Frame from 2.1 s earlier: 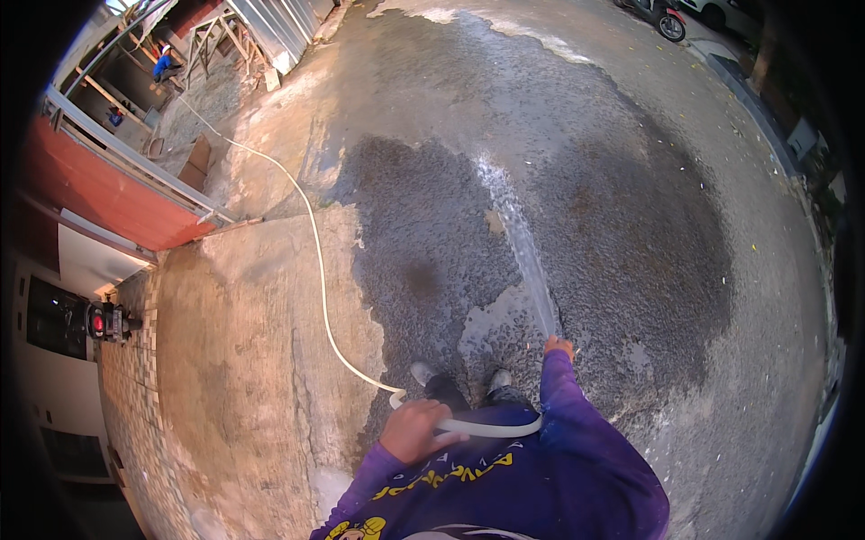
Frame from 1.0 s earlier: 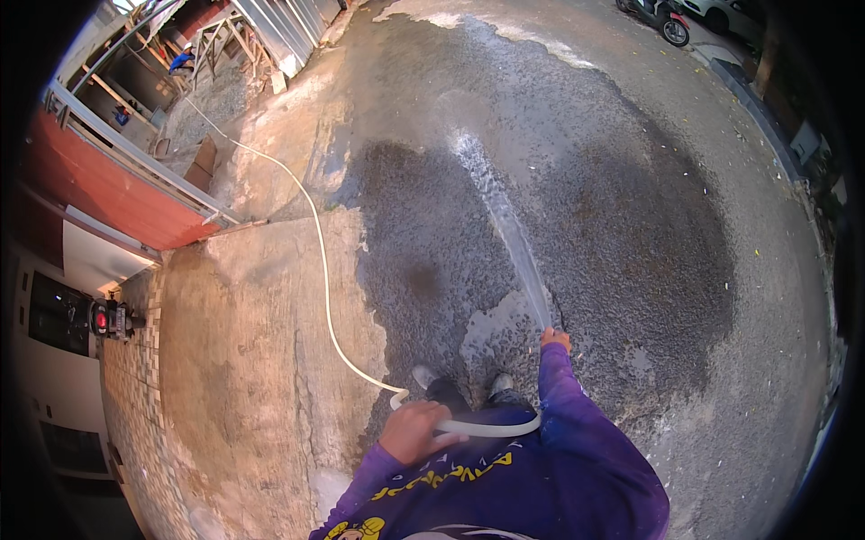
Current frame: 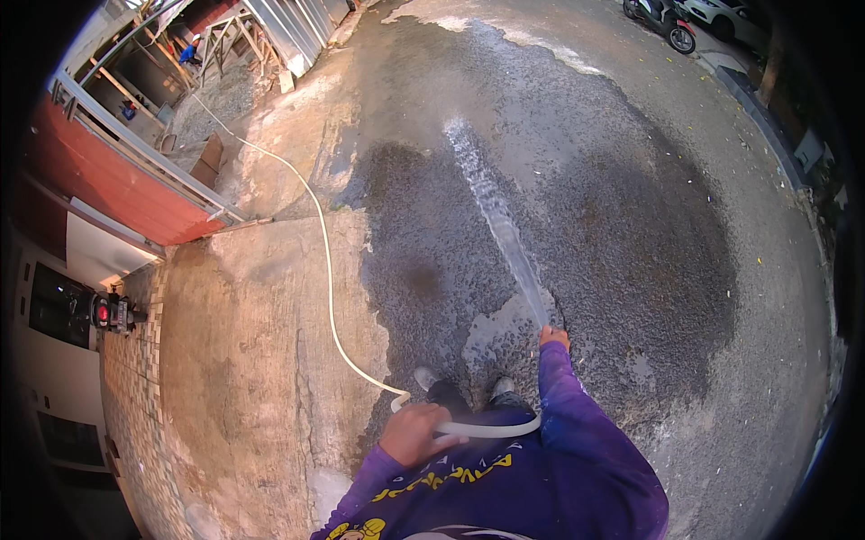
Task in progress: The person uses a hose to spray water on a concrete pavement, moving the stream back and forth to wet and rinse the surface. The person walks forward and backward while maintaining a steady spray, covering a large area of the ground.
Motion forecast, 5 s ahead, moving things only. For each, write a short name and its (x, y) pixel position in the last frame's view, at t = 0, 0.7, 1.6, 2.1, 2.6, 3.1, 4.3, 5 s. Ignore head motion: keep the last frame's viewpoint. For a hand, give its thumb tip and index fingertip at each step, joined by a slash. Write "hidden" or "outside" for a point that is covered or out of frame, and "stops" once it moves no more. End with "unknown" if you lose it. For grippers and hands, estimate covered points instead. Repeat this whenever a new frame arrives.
long white water hose: (466, 431) (465, 430) (463, 430) (465, 426) (483, 424) (485, 438) (497, 489) (589, 465)
left hand: (466, 439)/(441, 427) (464, 440)/(441, 427) (463, 439)/(437, 428) (464, 436)/(440, 424) (481, 433)/(460, 419) (488, 451)/(474, 432) (498, 514)/(483, 497) (627, 483)/(617, 465)
right hand: (545, 326)/(542, 334) (540, 324)/(542, 329) (532, 322)/(533, 325) (525, 319)/(528, 320) (583, 350)/(584, 353) (593, 374)/(593, 375) (609, 416)/(610, 416) (659, 413)/(656, 416)

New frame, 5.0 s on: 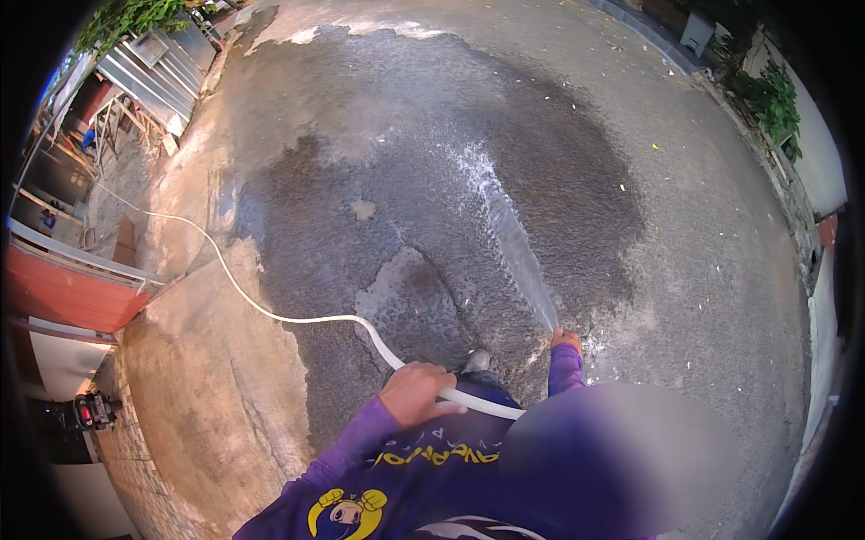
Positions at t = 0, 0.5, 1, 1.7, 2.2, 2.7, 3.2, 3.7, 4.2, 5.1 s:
long white water hose: (464, 400) (488, 374) (513, 306) (542, 243) (590, 195) (570, 168) (587, 139) (582, 118) (572, 104) (565, 92)
left hand: (462, 408)/(444, 390) (486, 376)/(470, 360) (506, 274)/(491, 267) (538, 213)/(527, 222) (593, 147)/(582, 154) (575, 127)/(554, 131) (587, 97)/(567, 106) (580, 77)/(564, 85) (568, 65)/(552, 73) (565, 47)/(551, 51)
right hand: (555, 327)/(558, 331) (572, 298)/(576, 302) (615, 273)/(622, 282) (709, 221)/(716, 229) (697, 192)/(702, 199) (652, 167)/(656, 174) (663, 135)/(671, 143) (648, 102)/(656, 108) (625, 86)/(632, 92) (600, 90)/(606, 95)

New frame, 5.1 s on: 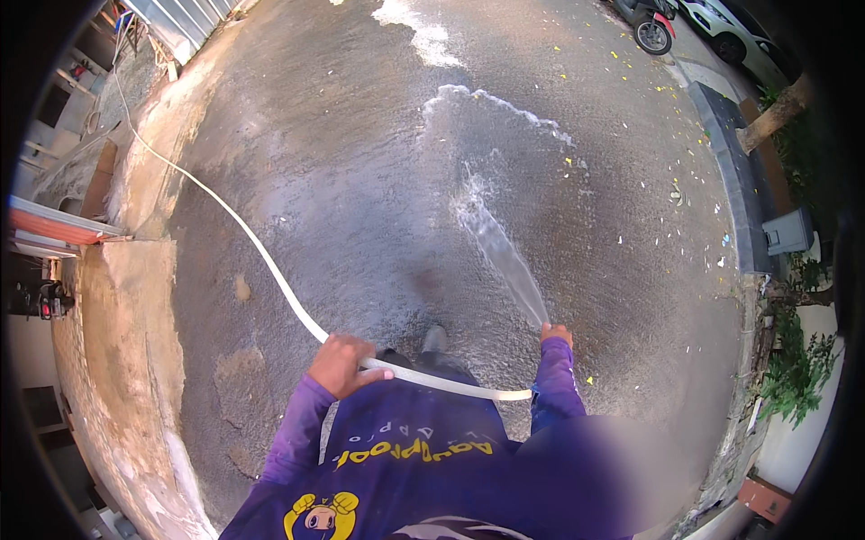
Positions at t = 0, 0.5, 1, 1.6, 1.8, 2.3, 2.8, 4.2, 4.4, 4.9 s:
long white water hose: (406, 374) (406, 384) (390, 390) (380, 375) (387, 372) (395, 366) (396, 368) (388, 393) (380, 398) (354, 415)
left hand: (392, 375)/(367, 362) (398, 380)/(374, 367) (382, 380)/(361, 362) (364, 371)/(342, 356) (368, 370)/(345, 355) (376, 363)/(355, 349) (374, 369)/(352, 355) (357, 394)/(338, 377) (348, 402)/(329, 385) (313, 433)/(296, 417)
right hand: (545, 324)/(553, 330) (540, 332)/(548, 340) (511, 335)/(516, 343) (511, 304)/(514, 310) (522, 318)/(528, 326) (539, 293)/(542, 299) (541, 297)/(545, 302) (510, 334)/(521, 341) (499, 333)/(508, 338) (481, 337)/(490, 340)

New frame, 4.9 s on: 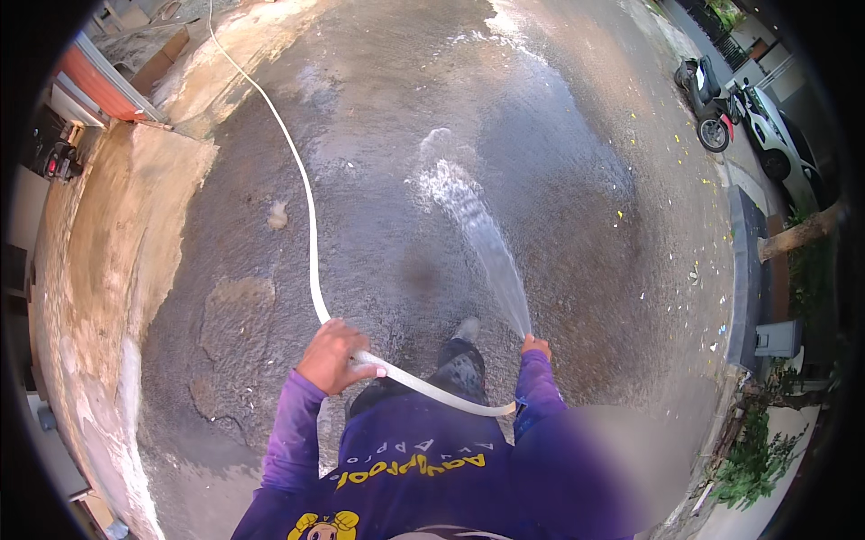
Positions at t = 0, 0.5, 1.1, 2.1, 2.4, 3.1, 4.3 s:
long white water hose: (397, 374) (373, 411) (359, 414) (343, 402) (333, 397) (307, 391) (276, 314)
left hand: (382, 375)/(363, 351) (344, 410)/(330, 388) (325, 415)/(308, 395) (304, 424)/(283, 406) (295, 415)/(274, 397) (262, 364)/(247, 343) (237, 251)/(229, 240)
right hand: (528, 335)/(530, 342) (504, 398)/(517, 408) (504, 384)/(509, 395) (496, 336)/(506, 345) (472, 331)/(484, 340) (419, 319)/(428, 333) (371, 275)/(381, 290)

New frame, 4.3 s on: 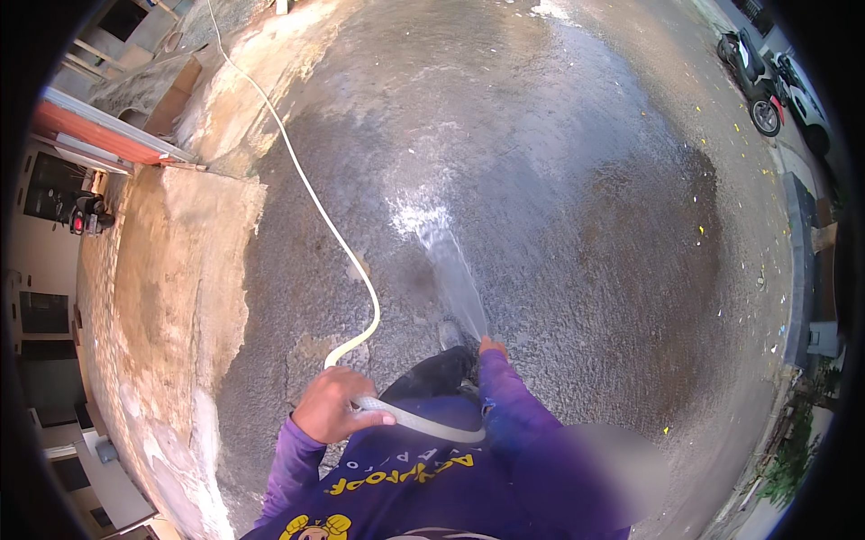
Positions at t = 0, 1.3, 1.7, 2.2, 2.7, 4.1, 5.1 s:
long white water hose: (406, 418) (427, 411) (432, 413) (422, 427) (368, 412) (298, 326) (302, 316)
left hand: (392, 424)/(368, 403) (424, 393)/(394, 380) (433, 397)/(404, 382) (415, 411)/(387, 399) (314, 405)/(295, 390) (224, 276)/(213, 267) (223, 276)/(218, 262)
right hand: (480, 336)/(488, 346) (483, 311)/(481, 319) (479, 307)/(477, 315) (465, 319)/(462, 328) (429, 306)/(425, 314) (408, 250)/(418, 263) (406, 238)/(410, 246)

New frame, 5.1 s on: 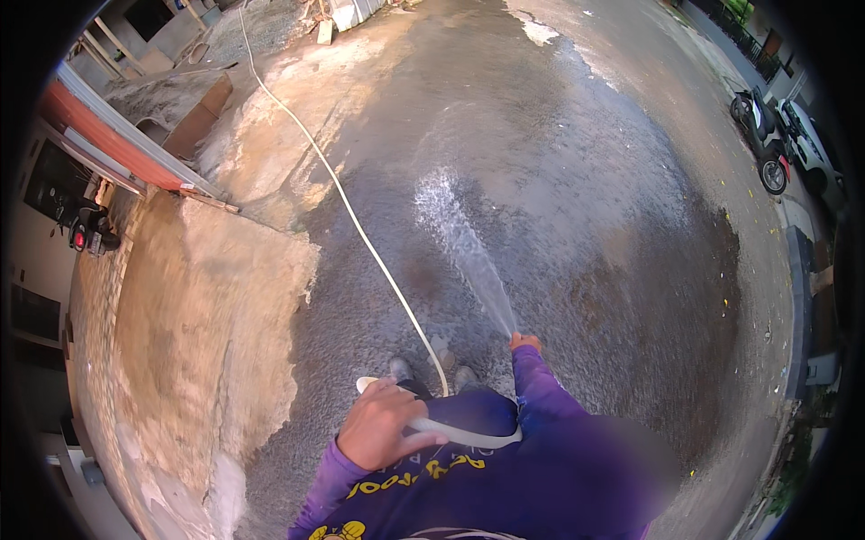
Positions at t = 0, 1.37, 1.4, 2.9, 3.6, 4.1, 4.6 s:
long white water hose: (449, 433) (404, 423) (404, 424) (453, 433) (456, 439) (458, 438) (455, 430)
left hand: (441, 441)/(419, 420) (350, 419)/(334, 397) (348, 419)/(332, 397) (443, 444)/(427, 419) (459, 453)/(436, 432) stops
right hand: (514, 334)/(514, 341) (485, 343)/(494, 346) (489, 343)/(497, 347) (540, 354)/(545, 359) (549, 349)/(552, 361) (540, 333)/(544, 345) (534, 328)/(538, 337)

